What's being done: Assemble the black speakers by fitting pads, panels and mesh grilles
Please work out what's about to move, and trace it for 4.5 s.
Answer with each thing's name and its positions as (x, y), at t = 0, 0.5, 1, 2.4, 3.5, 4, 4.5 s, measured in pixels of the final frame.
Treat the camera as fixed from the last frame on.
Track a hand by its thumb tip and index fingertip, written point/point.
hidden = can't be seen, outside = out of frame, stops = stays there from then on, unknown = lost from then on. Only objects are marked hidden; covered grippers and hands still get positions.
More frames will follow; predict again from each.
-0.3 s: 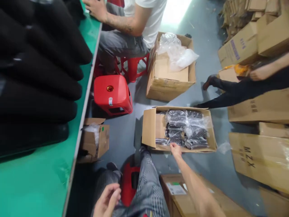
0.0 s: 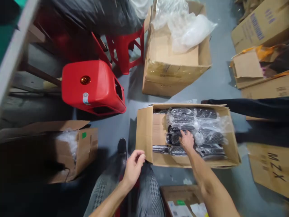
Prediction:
black mesh grille in clear plastic wrap: (177, 139) (166, 138) (162, 134) (179, 144) (166, 153) (170, 157) (173, 149)
left hand: (145, 154)/(145, 156) (171, 143)/(169, 143) (157, 137)/(156, 142) (168, 139)/(162, 141) (163, 134)/(163, 137) (153, 142)/(152, 140) (173, 149)/(160, 148)
right hand: (181, 137)/(180, 133) (169, 138)/(168, 138) (177, 137)/(176, 134) (182, 144)/(182, 143) (164, 145)/(164, 146) (179, 155)/(175, 158) (181, 148)/(173, 144)

